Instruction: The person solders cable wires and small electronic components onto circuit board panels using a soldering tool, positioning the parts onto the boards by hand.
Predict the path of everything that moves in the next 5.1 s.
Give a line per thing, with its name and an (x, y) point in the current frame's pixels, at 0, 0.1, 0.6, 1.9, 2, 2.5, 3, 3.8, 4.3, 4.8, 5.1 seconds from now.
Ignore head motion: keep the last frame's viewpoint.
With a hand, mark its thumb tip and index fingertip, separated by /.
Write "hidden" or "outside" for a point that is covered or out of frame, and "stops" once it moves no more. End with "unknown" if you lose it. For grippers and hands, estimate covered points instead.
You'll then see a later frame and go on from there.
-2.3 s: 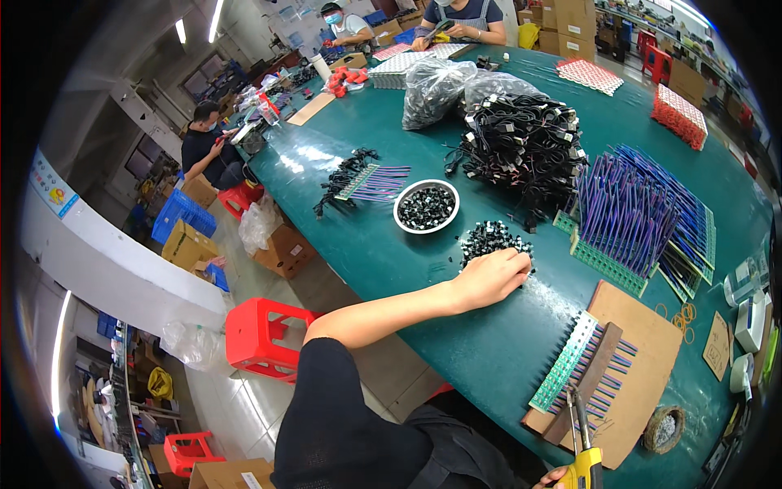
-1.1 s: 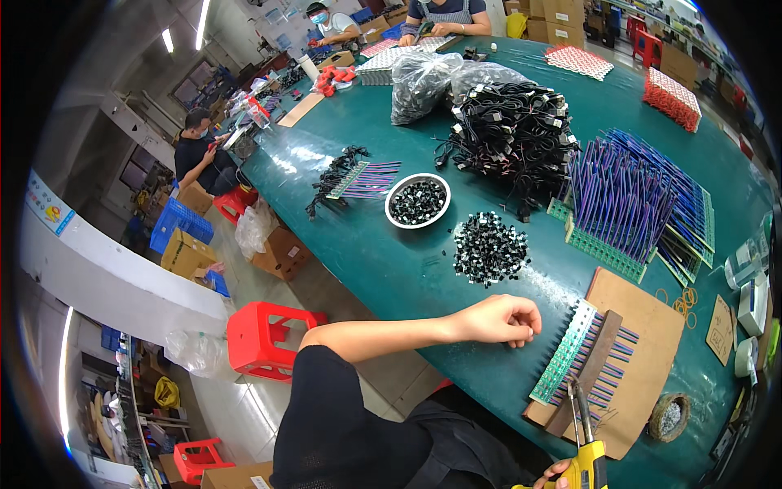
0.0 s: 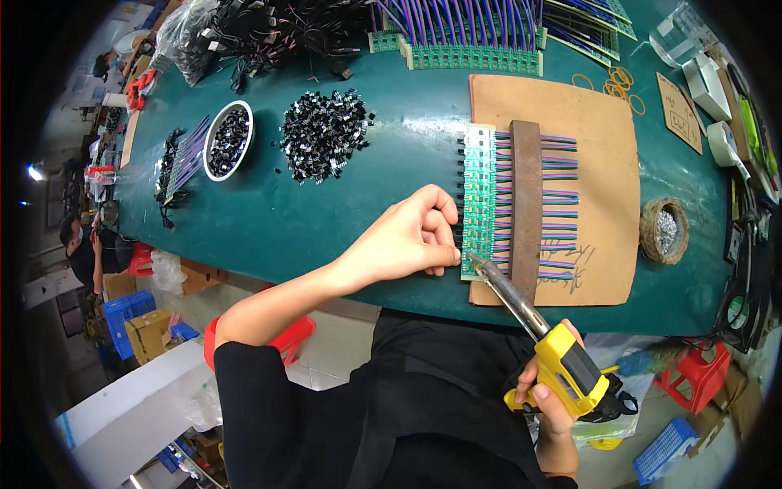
yellow soldering gun: (560, 355) (558, 353) (559, 355) (577, 354) (579, 353) (572, 360) (562, 361) (556, 360) (559, 363) (583, 363) (646, 333)
small black component: hidden hidden hidden hidden hidden (427, 204) (458, 264) stops
left hand: (457, 255)/(448, 224) (456, 254)/(447, 223) (455, 254)/(448, 223) (449, 247)/(450, 229) (411, 189)/(409, 179) (427, 208)/(422, 197) (454, 264)/(447, 239) (455, 261)/(448, 234) (458, 260)/(449, 234) (456, 263)/(451, 237) (461, 258)/(451, 234)
right hand: (537, 387)/(561, 321) (532, 386)/(556, 322) (530, 388)/(553, 326) (552, 388)/(583, 319) (555, 387)/(588, 318) (546, 391)/(575, 321) (538, 394)/(561, 326) (533, 393)/(553, 329) (531, 394)/(558, 332) (558, 389)/(588, 324) (628, 337)/(668, 326)

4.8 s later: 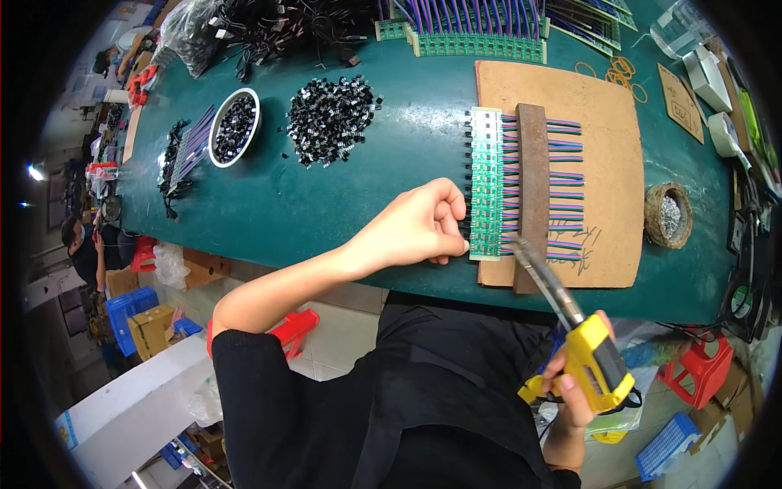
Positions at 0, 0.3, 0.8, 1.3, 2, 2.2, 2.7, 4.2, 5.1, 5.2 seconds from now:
yellow soldering gun: (590, 348) (653, 320) (736, 323) (711, 273) (659, 201) (647, 200) (622, 216) (579, 214) (580, 225) (578, 224)
coiled black USB cable: hidden hidden hidden (365, 34) (541, 213) (520, 220) (523, 239) (448, 131) hidden hidden
left hand: (460, 246)/(455, 220) (465, 241)/(455, 218) (466, 201)/(459, 205) (356, 45)/(350, 35) (522, 201)/(520, 178) (518, 238)/(530, 210) (559, 251)/(559, 234) (466, 124)/(460, 118) (460, 130)/(472, 121) (460, 131)/(472, 121)
right hand: (565, 375)/(594, 310) (634, 324)/(674, 312) (710, 347)/(740, 308) (681, 308)/(698, 253) (623, 228)/(659, 174) (607, 234)/(650, 169) (579, 253)/(648, 185) (548, 248)/(550, 220) (551, 259)/(556, 226) (550, 258)/(555, 225)

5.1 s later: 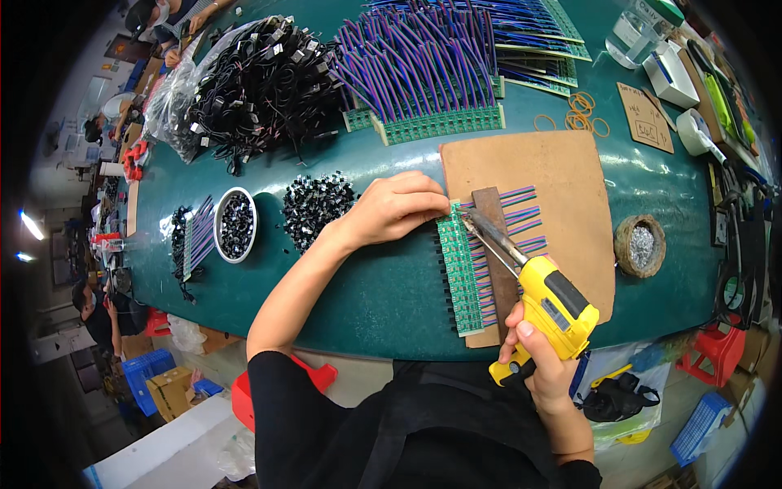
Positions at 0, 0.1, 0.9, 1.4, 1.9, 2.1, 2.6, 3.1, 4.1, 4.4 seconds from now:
yellow soldering gun: (546, 290) (545, 289) (540, 291) (547, 291) (579, 297) (592, 299) (577, 275) (562, 301) (553, 302) (555, 292)
coiled black USB cable: hidden hidden hidden hidden hidden (327, 118) (461, 324) (478, 359) (471, 345) (449, 319)
left hand: (437, 215)/(446, 206) (437, 215)/(446, 206) (437, 215)/(446, 207) (436, 215)/(443, 207) (324, 148)/(337, 129) (335, 127)/(325, 106) (408, 328)/(407, 310) (482, 362)/(505, 320) (504, 337)/(500, 327) (483, 308)/(478, 302)
right hand: (523, 324)/(527, 293) (521, 324)/(525, 293) (516, 325)/(522, 293) (522, 326)/(525, 298) (556, 331)/(559, 296) (567, 333)/(571, 295) (546, 307)/(555, 274) (532, 328)/(587, 272) (516, 334)/(569, 273) (516, 332)/(558, 264)

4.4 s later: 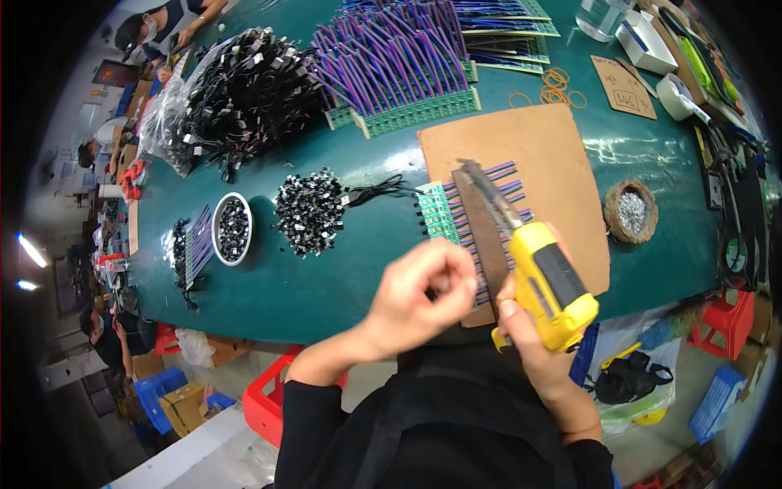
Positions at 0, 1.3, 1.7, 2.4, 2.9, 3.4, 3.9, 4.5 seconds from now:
yellow soldering gun: (541, 259) (538, 269) (541, 272) (536, 277) (522, 280) (543, 272) (577, 263) (585, 259)
coiled black USB cable: (433, 293) (407, 210) (407, 211) hidden hidden hidden (382, 242) (382, 242)
coiled black USB cable: hidden hidden hidden hidden hidden hidden (263, 146) (289, 152)
left hand: (469, 283)/(464, 278) (425, 202)/(418, 198) (423, 202)/(417, 199) (420, 215)/(426, 206) (418, 221)/(423, 211) (419, 219)/(426, 208) (290, 157)/(274, 163) (237, 158)/(236, 153)
right hand: (505, 304)/(541, 232) (512, 306)/(517, 272) (518, 310)/(521, 269) (513, 314)/(522, 266) (500, 317)/(513, 263) (521, 310)/(521, 280) (557, 301)/(557, 264) (564, 293)/(566, 256)

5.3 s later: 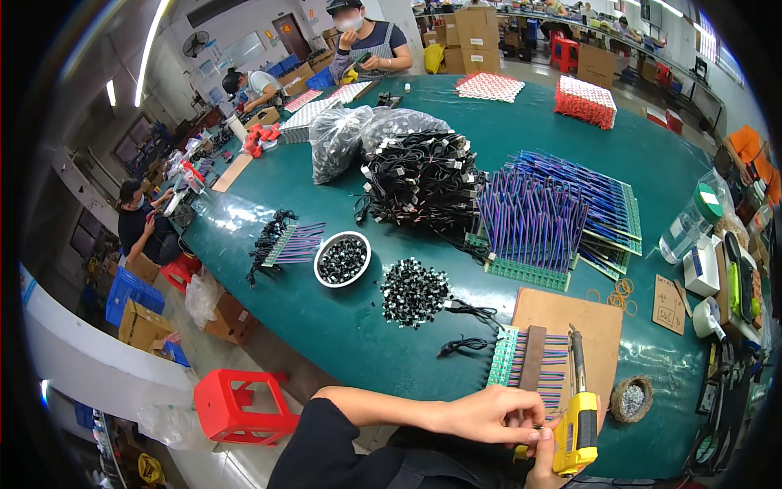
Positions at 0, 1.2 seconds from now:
coiled black USB cable: (528, 424) (464, 391)
right hand: (551, 429)/(553, 425) (531, 432)/(583, 403)

